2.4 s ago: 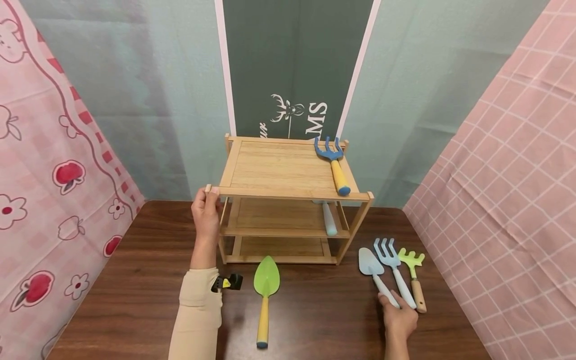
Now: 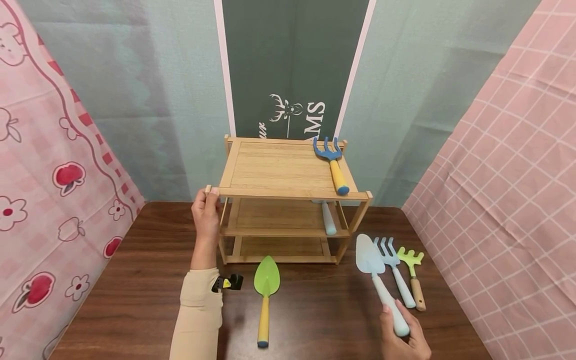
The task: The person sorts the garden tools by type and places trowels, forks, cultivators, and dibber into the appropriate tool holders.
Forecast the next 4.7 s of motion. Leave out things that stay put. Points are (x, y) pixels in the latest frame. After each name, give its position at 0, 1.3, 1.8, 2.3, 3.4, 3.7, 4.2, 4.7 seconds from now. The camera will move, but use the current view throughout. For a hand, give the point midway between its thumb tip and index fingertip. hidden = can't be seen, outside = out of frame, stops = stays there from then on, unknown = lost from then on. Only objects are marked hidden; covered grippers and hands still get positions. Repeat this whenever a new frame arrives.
light blue trowel: (378, 282) (338, 255) (329, 244) (322, 230) (301, 212) (298, 210) stops
right hand: (402, 308) (359, 279) (351, 266) (342, 252) (315, 227) (311, 223) (306, 222) (302, 227)

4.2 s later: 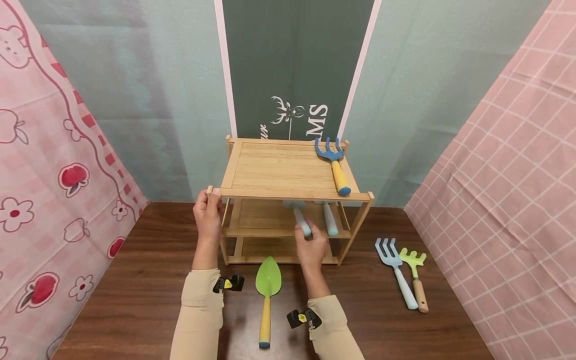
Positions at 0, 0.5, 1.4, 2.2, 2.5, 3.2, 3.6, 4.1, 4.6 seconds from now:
right hand: (308, 223) (304, 228) (299, 230) (299, 231) (300, 235) (291, 270) (284, 285) (281, 303) (282, 307)

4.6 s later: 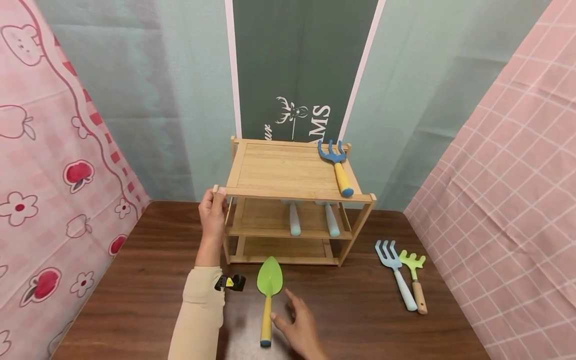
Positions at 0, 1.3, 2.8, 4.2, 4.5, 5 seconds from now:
green trowel with yellow handle: (268, 300) (269, 299) (273, 297) (279, 277) (279, 272) (273, 256)
right hand: (284, 306) (269, 321) (289, 310) (302, 299) (302, 296) (294, 281)

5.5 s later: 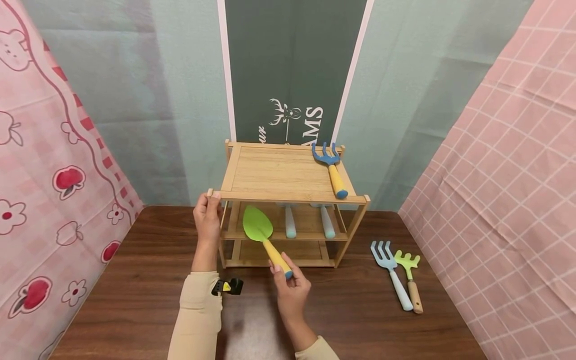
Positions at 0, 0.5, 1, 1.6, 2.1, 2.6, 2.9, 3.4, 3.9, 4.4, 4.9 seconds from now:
green trowel with yellow handle: (266, 242) (262, 231) (263, 220) (259, 214) (254, 211) (250, 210) stops
right hand: (284, 264) (279, 249) (274, 236) (267, 228) (257, 225) (254, 229) (250, 235) (255, 240) (258, 255) (272, 269) (293, 275)

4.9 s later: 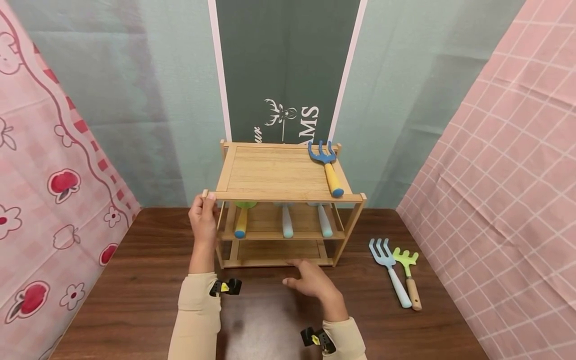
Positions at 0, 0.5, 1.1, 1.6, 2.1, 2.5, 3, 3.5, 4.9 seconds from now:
right hand: (291, 275) (309, 279) (330, 285) (344, 287) (364, 292) (378, 294) (395, 291) (406, 291) (402, 292)

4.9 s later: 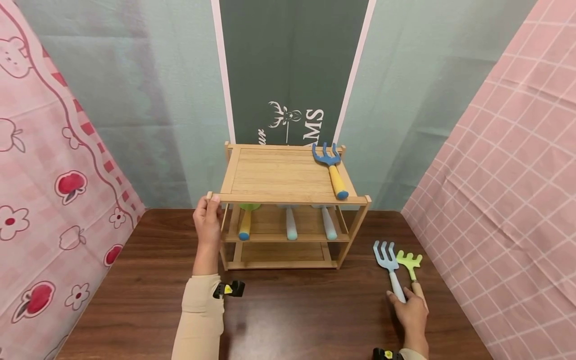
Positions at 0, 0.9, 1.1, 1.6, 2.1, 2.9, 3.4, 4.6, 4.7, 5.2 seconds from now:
light blue garden fork: (392, 275) (393, 274) (397, 272) (398, 272) (410, 270) (409, 252) (413, 240) (387, 208) (380, 205) (360, 194)
right hand: (408, 296) (409, 294) (417, 291) (418, 288) (430, 288) (433, 273) (438, 265) (413, 233) (407, 230) (384, 215)

